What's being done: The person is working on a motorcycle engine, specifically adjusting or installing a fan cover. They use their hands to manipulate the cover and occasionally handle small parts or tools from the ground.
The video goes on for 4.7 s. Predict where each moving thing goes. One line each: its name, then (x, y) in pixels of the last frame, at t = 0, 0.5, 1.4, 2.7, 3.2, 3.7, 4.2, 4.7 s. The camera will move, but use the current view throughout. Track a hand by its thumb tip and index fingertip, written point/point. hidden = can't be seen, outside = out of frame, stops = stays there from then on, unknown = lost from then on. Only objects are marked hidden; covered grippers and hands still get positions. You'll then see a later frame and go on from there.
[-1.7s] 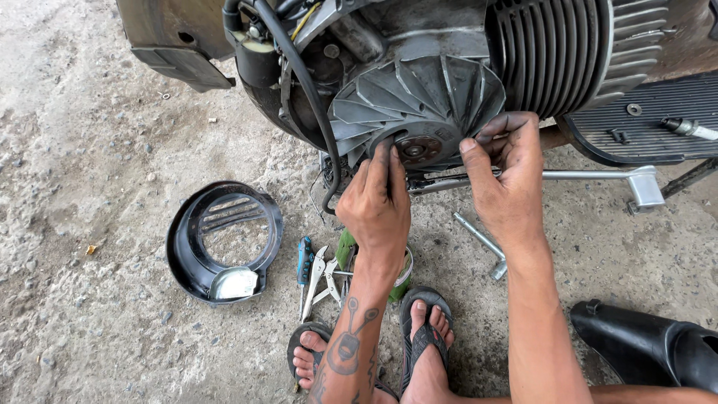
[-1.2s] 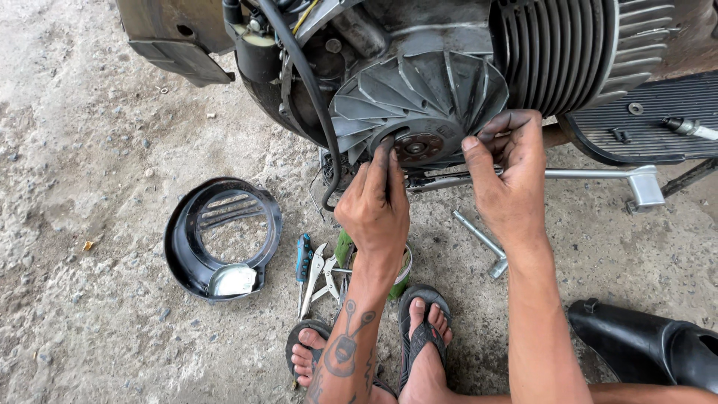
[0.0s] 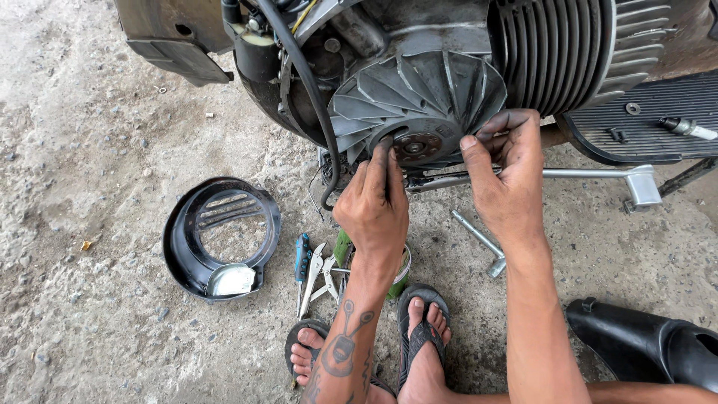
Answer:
grey finned flywheel fan: (417, 110) (418, 110) (418, 110) (427, 132) (427, 132) (429, 129) stops
small thin dark strip: hidden hidden hidden (398, 250) (384, 269) hidden hidden hidden
left hand: (389, 154)/(386, 145) (389, 153)/(386, 143) (390, 151)/(387, 142) (384, 255)/(392, 248) (376, 275)/(387, 286) (390, 211)/(394, 226) (399, 212)/(367, 164) (406, 193)/(405, 196)
right hand: (472, 136)/(489, 127) (472, 137)/(489, 128) (469, 137)/(488, 128) (412, 244)/(407, 237) (393, 265)/(390, 269) (482, 118)/(491, 140) (497, 115)/(489, 140) (488, 161)/(470, 180)

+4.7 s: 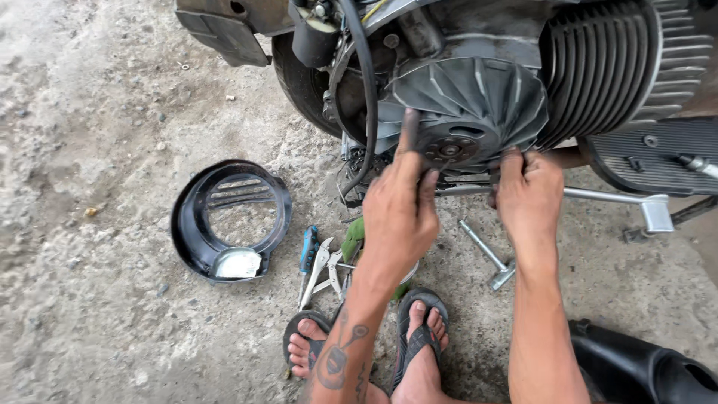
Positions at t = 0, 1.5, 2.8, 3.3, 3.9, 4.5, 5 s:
left hand: (438, 171)/(436, 173) (420, 160)/(419, 171) (417, 176)/(402, 189) (409, 180)/(398, 189) (422, 160)/(413, 178) (422, 189)/(393, 154) (422, 172)/(431, 180)
right hand: (509, 158)/(488, 175) (510, 151)/(508, 176) (526, 108)/(517, 150) (517, 114)/(516, 157) (498, 160)/(486, 169) (481, 82)/(495, 100) (506, 160)/(488, 170)

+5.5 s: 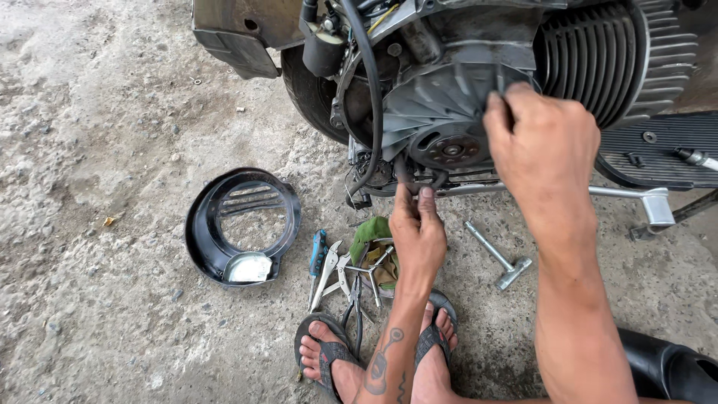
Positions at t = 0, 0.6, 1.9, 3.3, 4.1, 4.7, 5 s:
left hand: (428, 190)/(432, 200) (415, 174)/(412, 182) (430, 200)/(428, 199) (407, 188)/(400, 199) (428, 151)/(421, 150) (428, 142)/(422, 147) (429, 142)/(426, 154)
right hand: (492, 94)/(501, 119) (517, 139)/(498, 156) (478, 95)/(494, 120) (520, 117)/(524, 156) (514, 114)/(535, 153) stops

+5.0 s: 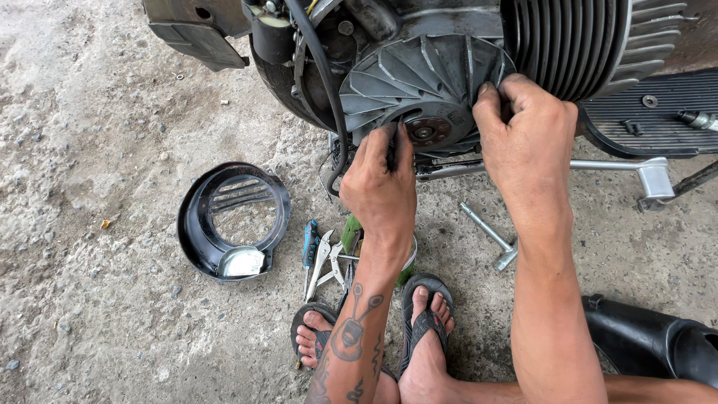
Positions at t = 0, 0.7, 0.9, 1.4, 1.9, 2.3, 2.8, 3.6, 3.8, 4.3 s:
grey finned flywheel fan: (427, 97) (428, 96) (428, 96) (440, 110) stops
small thin dark strip: hidden hidden hidden hidden (427, 214) (416, 241) (416, 245) (418, 244) (422, 251) (423, 251)
left hand: (399, 126)/(397, 140) (399, 122)/(392, 150) (398, 122)/(395, 145) (430, 177)/(430, 175) (419, 217)/(416, 211) (411, 236)/(411, 237) (414, 243)/(413, 241) (413, 248)/(414, 235) (412, 248)/(415, 248) (419, 255)/(415, 254)
right hand: (489, 86)/(515, 129) (489, 85)/(515, 130) (488, 86)/(516, 130) (484, 138)/(470, 154) (441, 215)/(433, 205) (422, 248)/(417, 233) (421, 252)/(420, 244) (428, 245)/(428, 241) (432, 248)/(430, 246) (432, 251)/(428, 247)

